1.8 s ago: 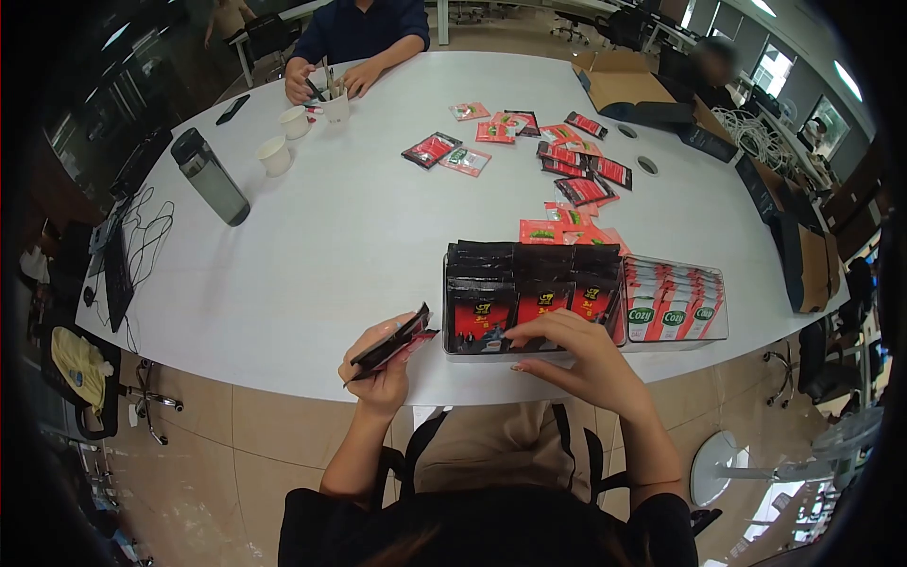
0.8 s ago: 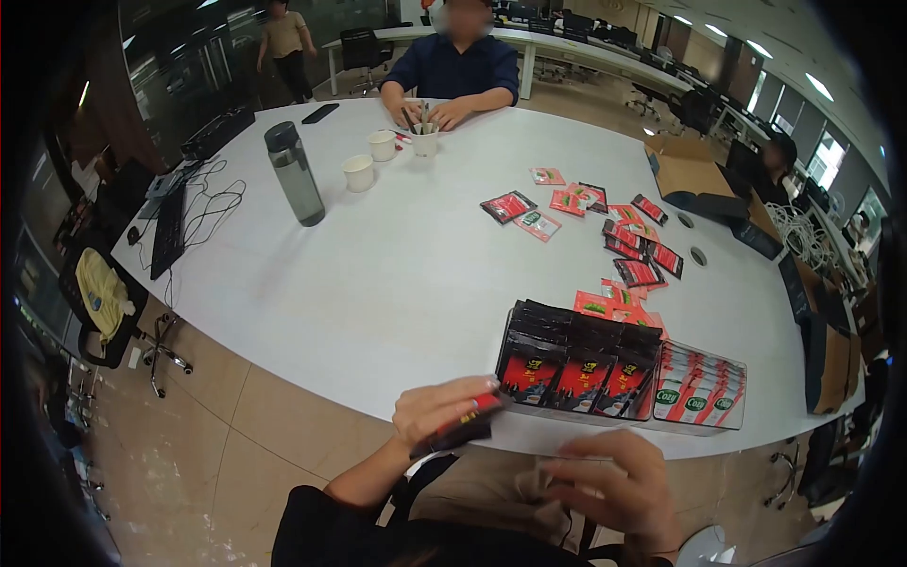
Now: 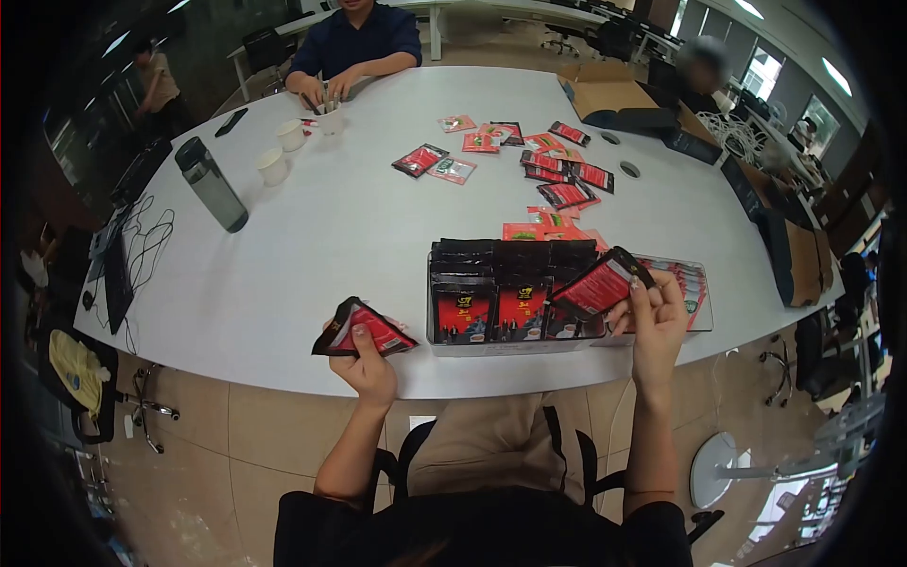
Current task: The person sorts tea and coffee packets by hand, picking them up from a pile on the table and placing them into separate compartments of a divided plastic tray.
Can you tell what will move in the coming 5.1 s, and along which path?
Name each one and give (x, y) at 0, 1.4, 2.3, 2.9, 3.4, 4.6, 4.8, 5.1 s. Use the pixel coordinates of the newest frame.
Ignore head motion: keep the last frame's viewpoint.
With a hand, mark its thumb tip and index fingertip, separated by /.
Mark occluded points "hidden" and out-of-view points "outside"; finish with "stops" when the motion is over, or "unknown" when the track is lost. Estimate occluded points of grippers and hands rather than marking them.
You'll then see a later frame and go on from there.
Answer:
black and red coffee packet: (601, 283) (582, 286) (575, 301) (576, 298) (576, 298) (576, 298) (576, 298) hidden
black and red coffee packet: (363, 332) (382, 334) (379, 339) (382, 340) (383, 329) (463, 342) (586, 287) (562, 307)
left hand: (353, 324)/(361, 308) (410, 335)/(398, 321) (406, 335)/(368, 316) (412, 338)/(375, 319) (412, 334)/(369, 312) (428, 358)/(436, 340) (416, 425)/(419, 355) outside
right hand: (636, 281)/(635, 276) (622, 293)/(629, 271) (591, 302)/(567, 278) (531, 370)/(553, 341) (535, 372)/(549, 326) (513, 343)/(521, 334) (622, 303)/(628, 290) (591, 302)/(589, 280)

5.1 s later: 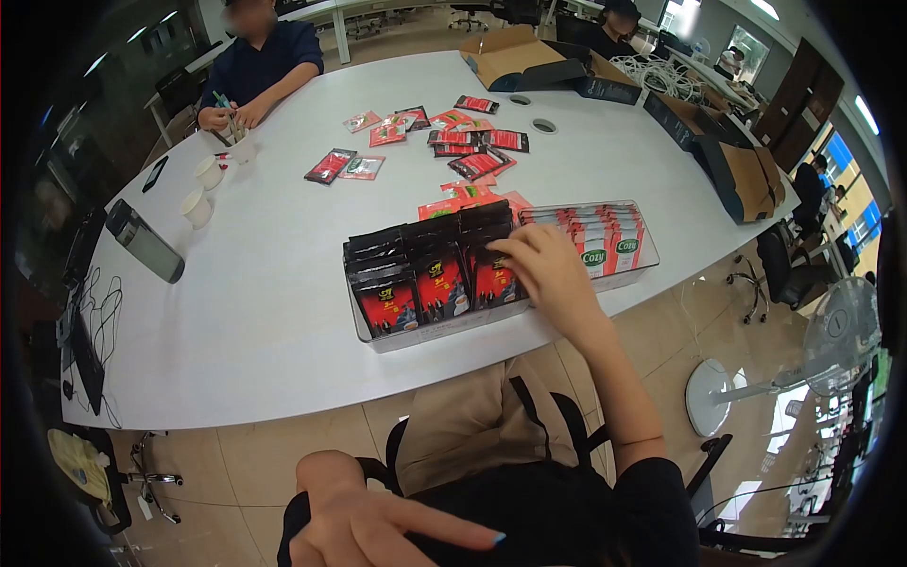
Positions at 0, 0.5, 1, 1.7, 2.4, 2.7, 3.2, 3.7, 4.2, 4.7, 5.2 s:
black and red coffee packet: (492, 275) (523, 265) stops
pink Cozy tea packet: hidden hidden hidden hidden hidden hidden hidden hidden (479, 163) (508, 176) (485, 152)
red Cozy tea packet: hidden hidden hidden hidden (431, 203) (431, 203) (431, 203) (431, 203) (431, 203) (431, 203) (398, 178)
red Cozy tea packet: hidden hidden hidden hidden hidden hidden hidden (470, 191) (470, 191) (449, 170) (426, 148)
left hand: outside outside/(354, 443) (396, 329)/(346, 277) (398, 323)/(363, 269) (394, 293)/(372, 263) (377, 223)/(382, 204) (461, 194)/(460, 176) (476, 174)/(470, 149) (475, 170)/(475, 157) (499, 201)/(516, 184) (480, 175)/(493, 154)
right hand: (514, 263)/(505, 241) (460, 328)/(483, 307) (461, 326)/(474, 281) (548, 277)/(576, 236) (542, 286)/(553, 262) (545, 283)/(552, 267) stops

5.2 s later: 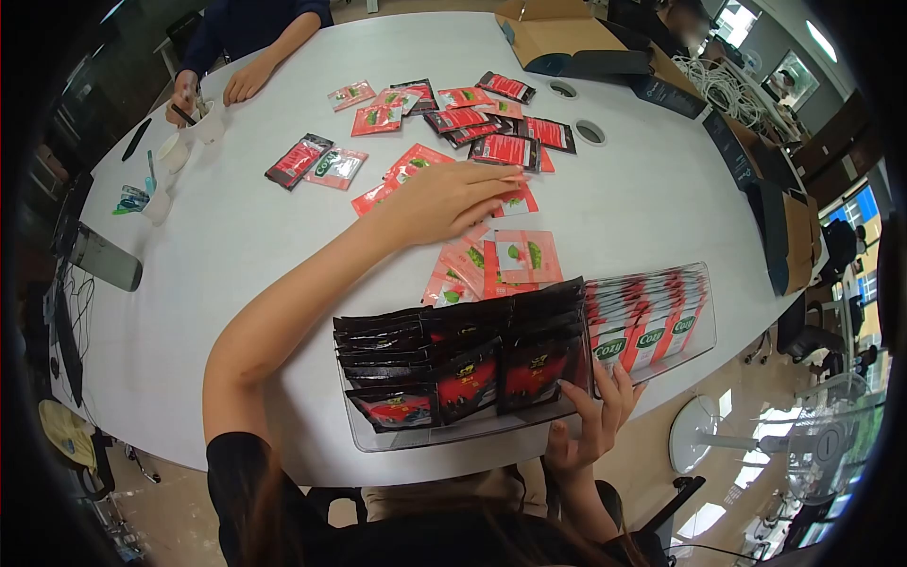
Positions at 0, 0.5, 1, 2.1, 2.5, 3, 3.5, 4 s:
pink Cozy tea packet: (507, 179) (550, 238) (461, 193) (240, 359) (306, 411) (378, 496) (606, 434) (694, 375)
pink Cozy tea packet: (522, 255) (557, 250) (466, 203) (215, 364) (268, 403) (395, 499) (448, 453) (444, 443)
pink Cozy tea packet: hidden (452, 194) hidden (277, 399) (344, 431) (407, 500) (456, 475) (447, 468)
red Cozy tea packet: (373, 203) (391, 211) stops
red Cozy tea packet: (516, 201) (546, 202) stops
left hand: (493, 213)/(519, 183) (511, 248)/(519, 238) (437, 218)/(440, 195) (229, 400)/(250, 385) (292, 437)/(309, 427) (370, 504)/(379, 482) (431, 474)/(428, 458) (420, 463)/(424, 450)
right hand: (554, 417)/(564, 384) (554, 419)/(564, 385) (551, 418)/(561, 387) (528, 420)/(558, 399) (500, 440)/(530, 430) (516, 495)/(544, 439) (591, 457)/(575, 437) (685, 390)/(691, 335)

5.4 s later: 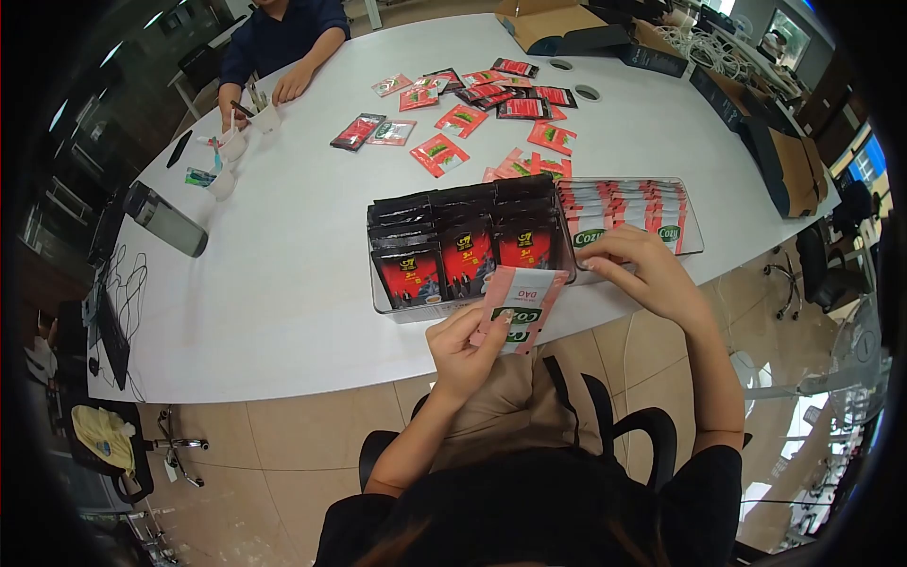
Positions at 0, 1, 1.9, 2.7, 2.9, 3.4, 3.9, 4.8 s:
pink Cozy tea packet: (522, 302) (656, 215) (656, 239) (636, 232) stops
pink Cozy tea packet: (513, 340) (515, 314) (540, 320) (539, 300) (553, 309) (677, 230) stops
left hand: (503, 318)/(500, 304) (530, 326)/(503, 282) (515, 330)/(512, 302) (528, 329)/(515, 305) (531, 332)/(524, 315) (530, 320)/(534, 309) (528, 317)/(533, 308) (487, 305)/(491, 296)
right hand: (592, 268)/(589, 256) (669, 224)/(680, 198) (659, 241)/(662, 214) (617, 269)/(615, 256) (595, 285)/(592, 258) (699, 226)/(693, 205) (642, 271)/(644, 252) (616, 262)/(620, 260)

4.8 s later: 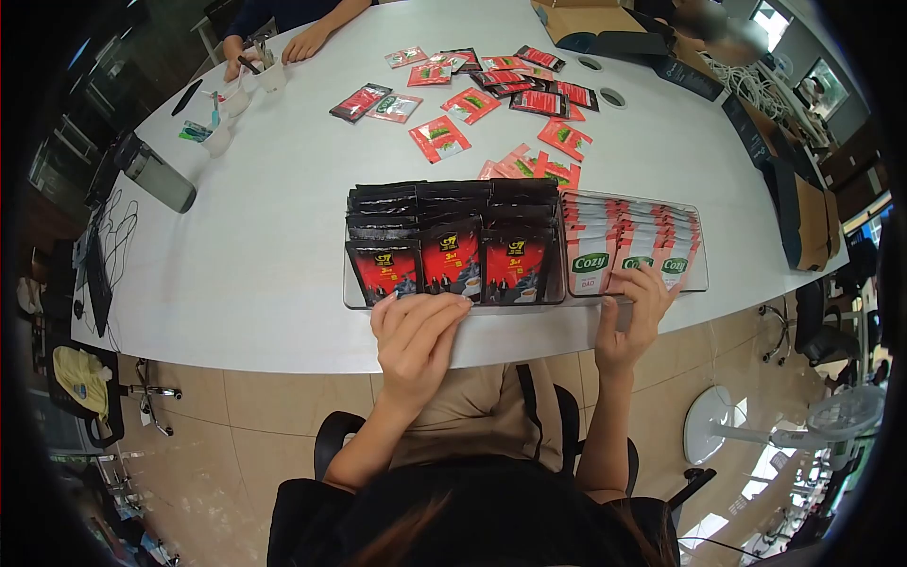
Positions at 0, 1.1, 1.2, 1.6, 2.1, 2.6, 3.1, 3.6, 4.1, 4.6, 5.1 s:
red Cozy tea packet: (439, 139) (455, 128) (463, 123) (459, 98) (445, 62) (437, 62) (319, 98) (526, 345) (630, 271) (603, 269) (594, 267)
red Cozy tea packet: (471, 105) (471, 105) (471, 105) (478, 95) (443, 94) (396, 96) (333, 105) (522, 355) (483, 309) (486, 308) (502, 316)
red Cozy tea packet: (429, 75) (429, 75) (429, 75) (429, 75) (403, 81) (364, 91) (306, 112) (364, 199) (442, 307) (443, 303) (449, 312)
left hand: (458, 316)/(463, 308) (448, 149)/(453, 122) (456, 145)/(455, 122) (468, 113)/(451, 100) (437, 72)/(450, 48) (421, 76)/(430, 63) (310, 116)/(314, 98) (510, 354)/(526, 324) (462, 306)/(474, 289) (466, 309)/(472, 289) (482, 316)/(474, 287)
right hand: (608, 291)/(613, 290) (624, 289)/(617, 284) (624, 289)/(616, 285) (623, 290)/(614, 285) (623, 290)/(615, 285) (622, 290)/(614, 285) (611, 292)/(617, 290) (544, 341)/(568, 328) (652, 288)/(668, 276) (638, 269)/(644, 258) (561, 320)/(595, 314)

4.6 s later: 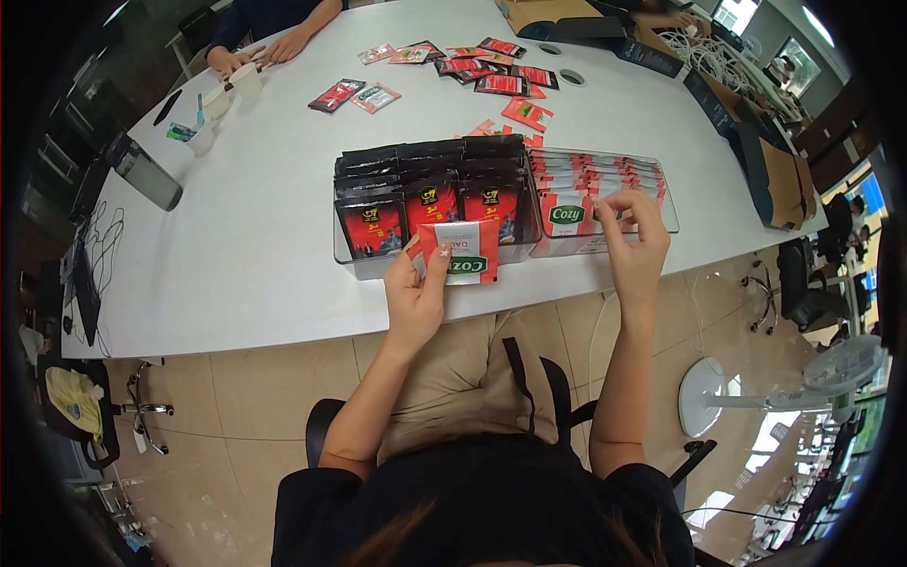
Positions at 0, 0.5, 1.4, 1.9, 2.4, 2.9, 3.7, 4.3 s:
red Cozy tea packet: (462, 252) (478, 259) (608, 213) stops
red Cozy tea packet: (421, 247) (428, 256) (470, 270) (487, 273) (491, 281) (677, 207) (645, 211) (643, 212)
left hand: (443, 252)/(447, 236) (458, 258)/(449, 233) (478, 277)/(469, 239) (487, 292)/(476, 249) (492, 289)/(491, 265) (441, 265)/(446, 257) unknown
right hand: (601, 204)/(606, 195) (532, 246)/(562, 236) (621, 222)/(608, 208) (585, 247)/(588, 235) (521, 267)/(524, 252) (705, 206)/(703, 195) (627, 225)/(634, 218) (595, 229)/(608, 226)

